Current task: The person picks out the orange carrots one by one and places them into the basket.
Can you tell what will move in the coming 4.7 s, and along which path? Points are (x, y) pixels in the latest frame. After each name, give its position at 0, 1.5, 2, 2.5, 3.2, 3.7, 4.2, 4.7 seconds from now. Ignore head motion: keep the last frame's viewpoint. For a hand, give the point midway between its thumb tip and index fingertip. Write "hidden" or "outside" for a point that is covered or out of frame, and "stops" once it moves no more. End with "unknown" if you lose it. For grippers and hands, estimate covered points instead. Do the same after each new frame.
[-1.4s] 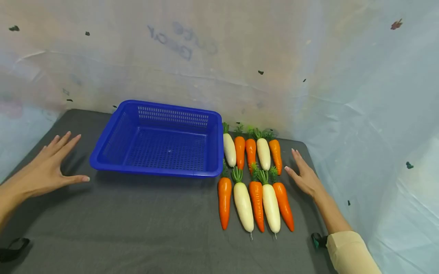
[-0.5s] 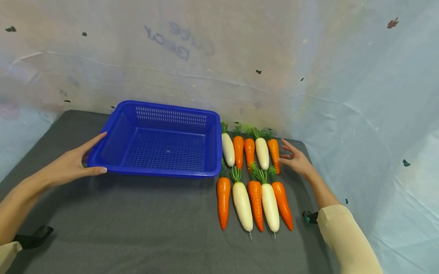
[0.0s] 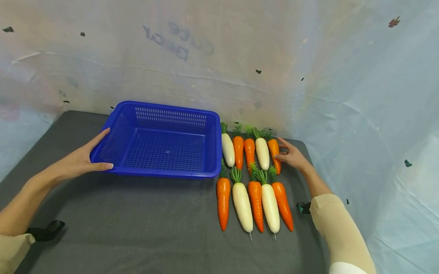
light orange carrot: (275, 153) (279, 149) (271, 144) (254, 140) (224, 132) (201, 133) (174, 139) (161, 143)
right hand: (274, 147) (276, 140) (267, 136) (250, 131) (218, 123) (195, 123) (168, 129) (153, 133)

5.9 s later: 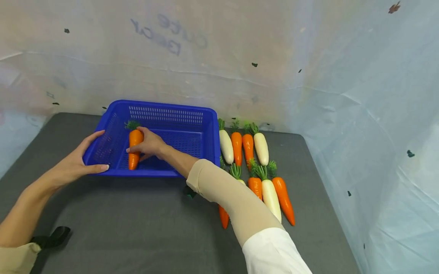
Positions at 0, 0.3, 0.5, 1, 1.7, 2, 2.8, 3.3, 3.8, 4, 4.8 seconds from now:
right hand: (127, 139) (127, 141) (127, 141) (128, 140) (139, 131) (155, 119) (198, 126) (219, 139) (246, 154) (254, 157) (279, 177)

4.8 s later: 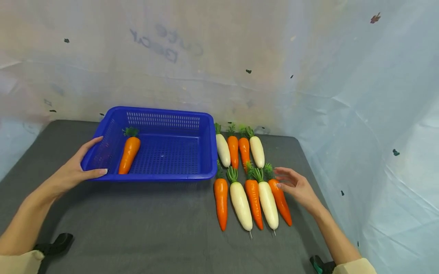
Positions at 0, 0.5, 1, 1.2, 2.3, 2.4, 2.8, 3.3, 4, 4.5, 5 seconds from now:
dark orange carrot: (281, 200) (280, 200) (279, 200) (279, 198) (270, 173) (266, 170) (251, 163) (229, 155) (201, 145) (185, 142) (168, 144)
right hand: (275, 177) (274, 186) (272, 187) (272, 186) (267, 160) (263, 158) (248, 151) (224, 141) (195, 131) (179, 131) (161, 134)

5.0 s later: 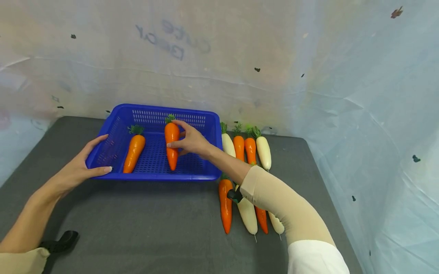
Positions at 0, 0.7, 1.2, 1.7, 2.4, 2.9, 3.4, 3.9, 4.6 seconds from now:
dark orange carrot: (172, 144) (159, 146) (154, 152) (151, 154) stops
right hand: (166, 133) (153, 136) (148, 144) (145, 146) (151, 134) (169, 129) (198, 120) (223, 125) (241, 137)

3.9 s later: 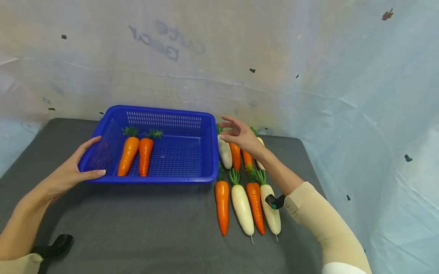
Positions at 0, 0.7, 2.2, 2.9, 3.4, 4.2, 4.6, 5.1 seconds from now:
orange carrot: (248, 157) (248, 157) (245, 153) (244, 153) (245, 153) (248, 140) (240, 135) (222, 136)
right hand: (219, 126) (237, 138) (242, 146) (239, 145) (243, 144) (246, 130) (237, 125) (219, 124)

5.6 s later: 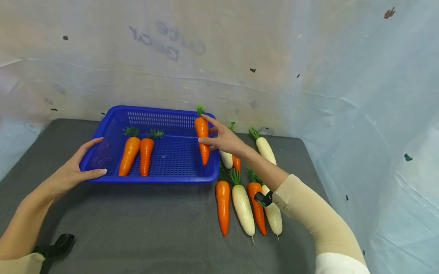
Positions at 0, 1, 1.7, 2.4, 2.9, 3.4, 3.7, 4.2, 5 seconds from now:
orange carrot: (203, 139) (171, 150) (161, 155) (157, 156) stops
right hand: (198, 127) (163, 140) (153, 148) (153, 148) (161, 136) (181, 128) (193, 132) (216, 141) (241, 163)

